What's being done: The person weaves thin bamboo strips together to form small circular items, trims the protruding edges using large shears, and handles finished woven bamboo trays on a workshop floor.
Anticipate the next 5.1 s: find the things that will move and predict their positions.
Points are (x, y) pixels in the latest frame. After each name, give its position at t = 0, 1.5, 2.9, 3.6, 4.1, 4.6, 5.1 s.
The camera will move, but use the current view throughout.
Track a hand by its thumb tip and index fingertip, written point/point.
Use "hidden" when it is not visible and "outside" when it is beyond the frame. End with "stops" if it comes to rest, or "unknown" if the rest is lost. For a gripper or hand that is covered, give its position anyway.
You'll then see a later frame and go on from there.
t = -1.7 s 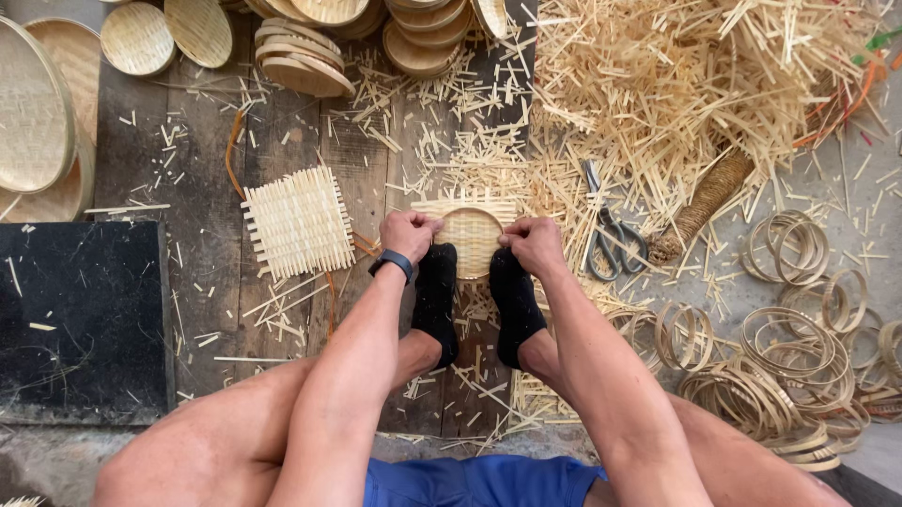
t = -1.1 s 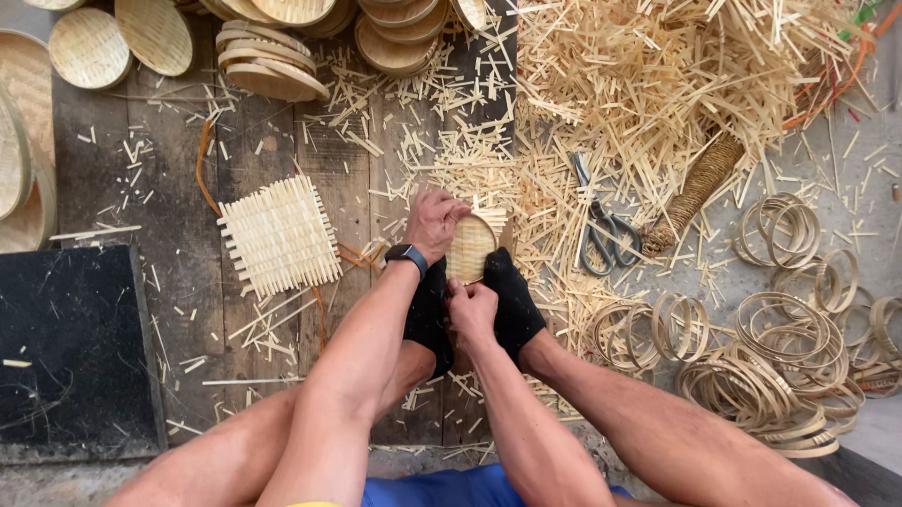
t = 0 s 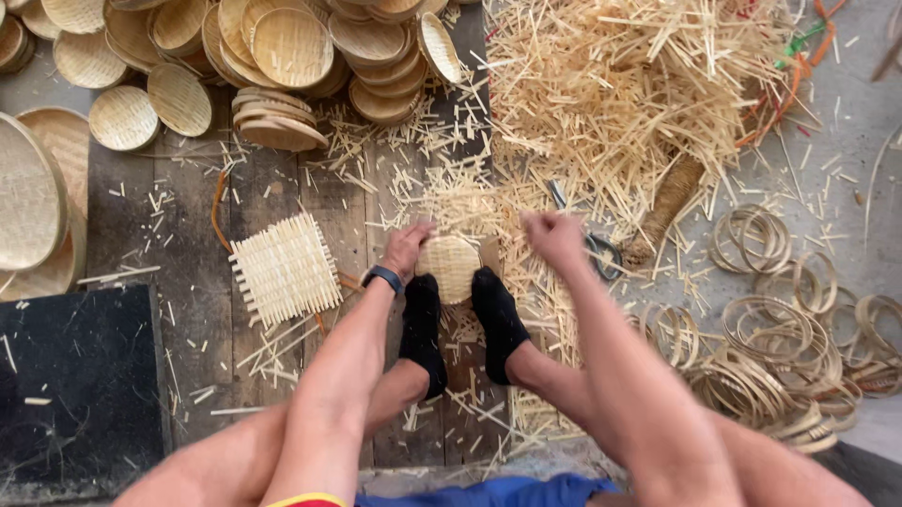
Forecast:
large metal shears: (586, 239) (579, 290) (529, 257) (520, 255) (512, 254) (518, 257) (520, 261)
round wooden mold with block handle: hidden (456, 248) (464, 255) (475, 267) (469, 264) (463, 266) (462, 270)
woven bamboo piece: (451, 265) (456, 239) (464, 253) (474, 266) (467, 263) (463, 264) (460, 268)
left hand: (429, 226)/(437, 229) (472, 263)/(451, 234) (470, 280)/(470, 248) (466, 286)/(475, 258) (470, 279)/(477, 260) (462, 288)/(468, 252) (469, 288)/(465, 252)
right hand: (524, 217)/(528, 238) (558, 302)/(581, 310) (556, 260)/(565, 259) (534, 268)/(555, 250) (534, 261)/(550, 254) (538, 265)/(554, 260) (542, 267)/(553, 262)

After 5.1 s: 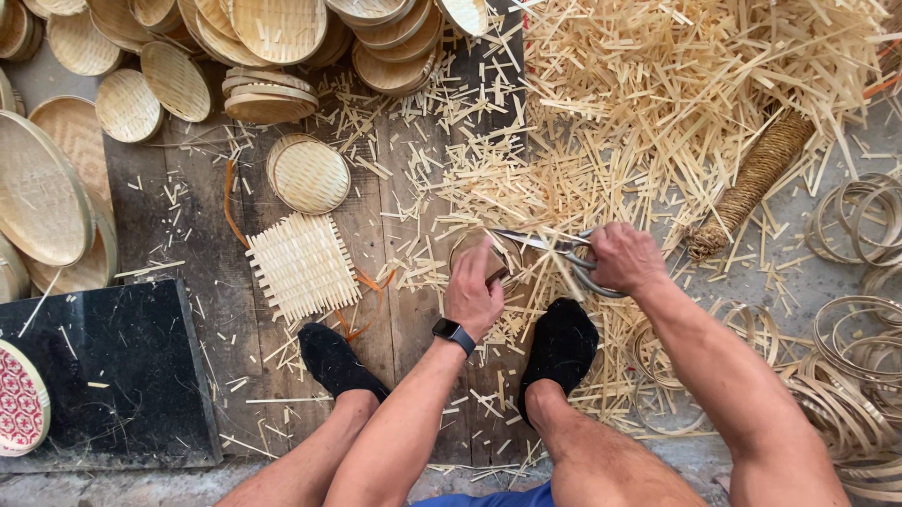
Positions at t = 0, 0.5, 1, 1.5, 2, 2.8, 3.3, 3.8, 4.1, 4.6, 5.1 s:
large metal shears: (561, 248) (560, 249) (552, 248) (642, 207) stops
round wooden mold with block handle: (486, 262) (487, 266) (488, 269) (500, 268) (506, 276) (498, 277) (495, 282) (504, 279) (527, 287) (499, 260) (482, 259)
woven bamboo piece: (486, 258) (487, 262) (488, 266) (500, 265) (503, 278) (497, 284) (495, 286) (506, 273) (462, 271) outside outside
thin bamboo ring: hidden hidden hidden hidden (504, 278) (498, 285) (496, 287) (506, 275) (462, 273) outside hidden
left hand: (496, 279)/(492, 240) (484, 286)/(504, 261) (480, 287)/(510, 269) (514, 290)/(506, 253) (489, 261)/(480, 247) (472, 281)/(477, 282) (467, 296)/(468, 282) (482, 263)/(488, 256) (436, 246)/(438, 245) (465, 239)/(459, 247) (328, 241)/(288, 238)
right hand: (591, 252)/(606, 246) (595, 250)/(607, 246) (564, 262)/(596, 239) (634, 236)/(675, 220) (530, 268)/(534, 268) (525, 288)/(526, 292) (527, 277)/(538, 278) (508, 281)/(512, 292) (544, 273)/(526, 289) (532, 277)/(514, 272) (505, 273)/(501, 277)

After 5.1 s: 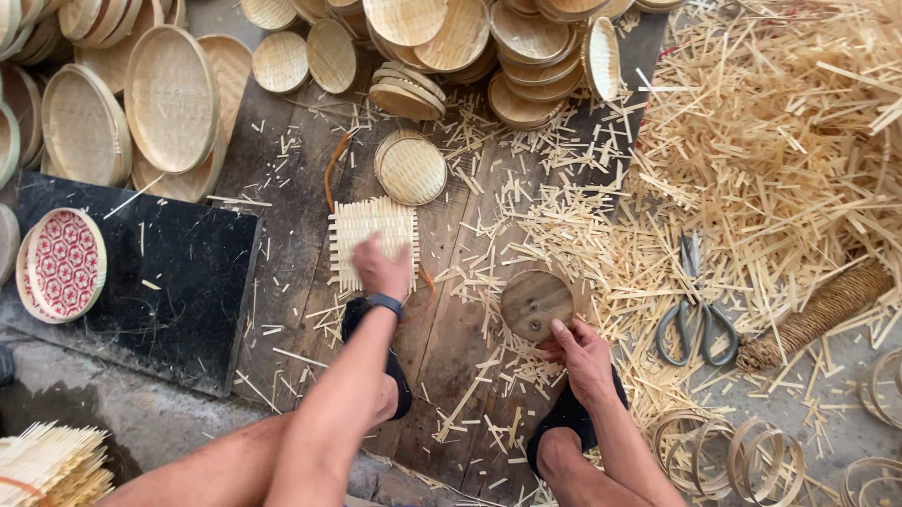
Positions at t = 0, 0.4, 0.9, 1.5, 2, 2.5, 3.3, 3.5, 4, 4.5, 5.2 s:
woven bamboo piece: (374, 242) (386, 244) (357, 226) (538, 305) (544, 302) (547, 302) (547, 301) (546, 296) (569, 308) stops
thin bamboo ring: hidden hidden hidden hidden hidden hidden hidden hidden (777, 474) (685, 405) (577, 410)
left hand: (408, 243)/(377, 229) (360, 268)/(342, 269) (313, 227)/(310, 212) (515, 353)/(523, 349) (511, 301)/(504, 290) (507, 300)/(503, 289) (504, 298)/(500, 284) (498, 288)/(491, 270) (481, 251)/(467, 234) (678, 370)/(693, 353) (536, 256)/(554, 340)
right hand: (556, 324)/(550, 328) (563, 328)/(556, 335) (565, 327)/(557, 329) (592, 321)/(586, 314) (576, 326)/(585, 315) (575, 322)/(579, 317) (578, 323)/(587, 312) (655, 341)/(669, 337) (775, 432)/(776, 440) (723, 400)/(719, 381) (538, 341)/(552, 333)

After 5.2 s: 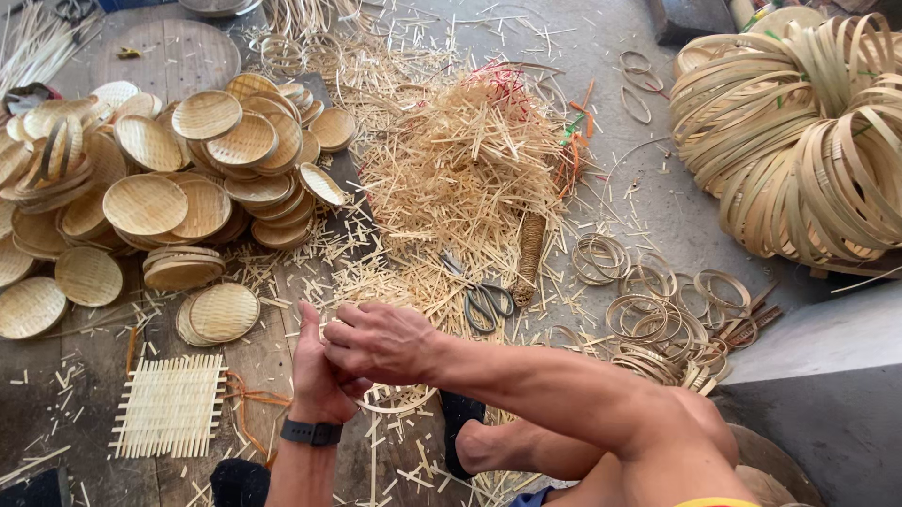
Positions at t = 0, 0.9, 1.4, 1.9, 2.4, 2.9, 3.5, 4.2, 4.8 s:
woven bamboo piece: (388, 380) (388, 380) (388, 380) (388, 380) (388, 380) (388, 380) (388, 380) (395, 349) (388, 350)
thin bamboo ring: (392, 377) (362, 356) (358, 349) (379, 357) (383, 357) (383, 358) (385, 362) (398, 361) (393, 363)
left hand: (301, 304)/(344, 341) (322, 322)/(317, 344) (303, 326)/(312, 343) (350, 365)/(346, 359) (356, 367)/(348, 364) (358, 369)/(353, 365) (356, 364)/(348, 368) (394, 330)/(392, 326) (387, 332)/(383, 341)
right hand: (340, 356)/(346, 345) (373, 300)/(389, 323) (377, 306)/(379, 321) (404, 339)/(408, 335) (409, 341)/(413, 335) (409, 341)/(410, 337) (408, 346)/(413, 340) (400, 385)/(402, 401) (404, 334)/(411, 339)

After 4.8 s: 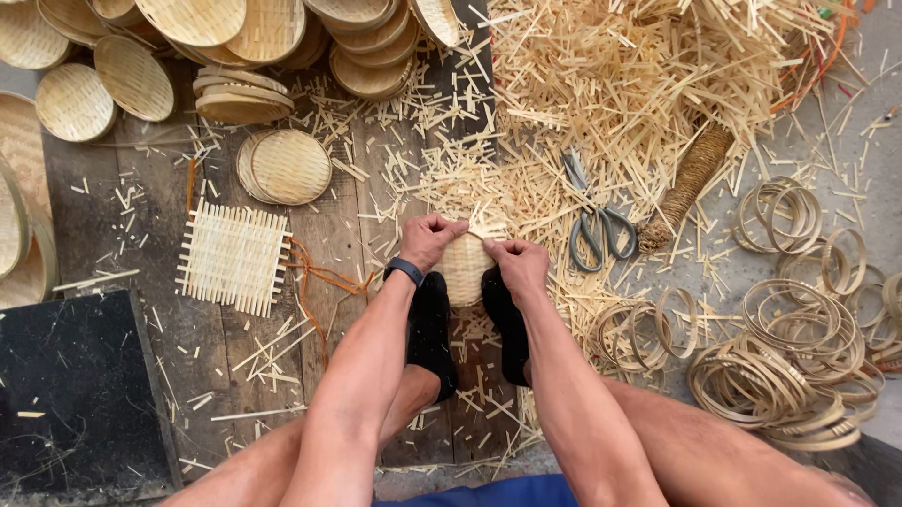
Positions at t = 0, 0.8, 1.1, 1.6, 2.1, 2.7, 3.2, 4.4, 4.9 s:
large metal shears: (593, 214) (593, 214) (597, 212) (597, 235) (557, 262) (541, 242) stops
round wooden mold with block handle: hidden (462, 238) (477, 263) (483, 246) (484, 251) (484, 250) (483, 254) stops
woven bamboo piece: (464, 261) (463, 233) (478, 259) (484, 239) (485, 245) (485, 246) (483, 250) stops
left hand: (465, 226)/(456, 233) (460, 254)/(459, 260) (479, 297)/(487, 271) (490, 261)/(490, 229) (494, 262)/(491, 235) (484, 266)/(481, 233) (497, 260)/(490, 233) (491, 277)/(492, 242) (499, 280)/(494, 250)
right hand: (487, 242)/(492, 250) (661, 220)/(688, 209) (595, 258)/(611, 241) (599, 267)/(600, 258) (558, 284)/(588, 258) (559, 257)/(583, 238) (551, 250)/(574, 243) (569, 252)/(578, 247) (562, 254)/(580, 246)

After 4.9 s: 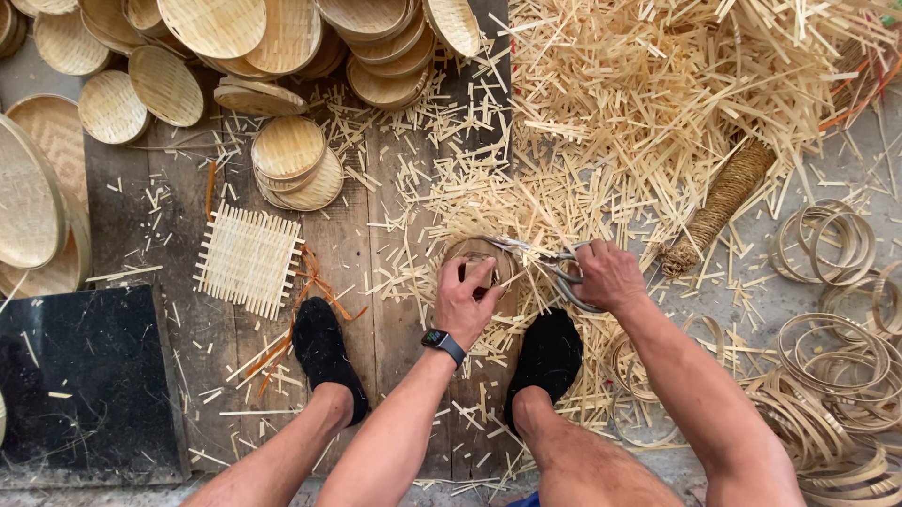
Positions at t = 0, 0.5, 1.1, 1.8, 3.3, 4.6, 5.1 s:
large metal shears: (547, 261) (550, 262) (545, 258) (535, 261) (530, 262) (618, 239) (618, 239)
round wooden mold with block handle: (476, 270) (482, 272) (480, 273) (474, 279) (469, 282) (487, 295) (480, 289)
woven bamboo piece: (478, 266) (483, 270) (481, 271) (475, 276) (471, 280) (487, 295) (480, 291)
left hand: (496, 292)/(492, 262) (484, 293)/(486, 256) (497, 293)/(494, 265) (477, 297)/(475, 268) (464, 303)/(483, 300) (469, 276)/(457, 272) (460, 293)/(465, 295)
right hand: (570, 269)/(591, 261) (569, 271)/(593, 261) (556, 278)/(586, 253) (562, 263)/(582, 260) (554, 268)/(576, 271) (513, 282)/(518, 284) (512, 298)/(516, 301)

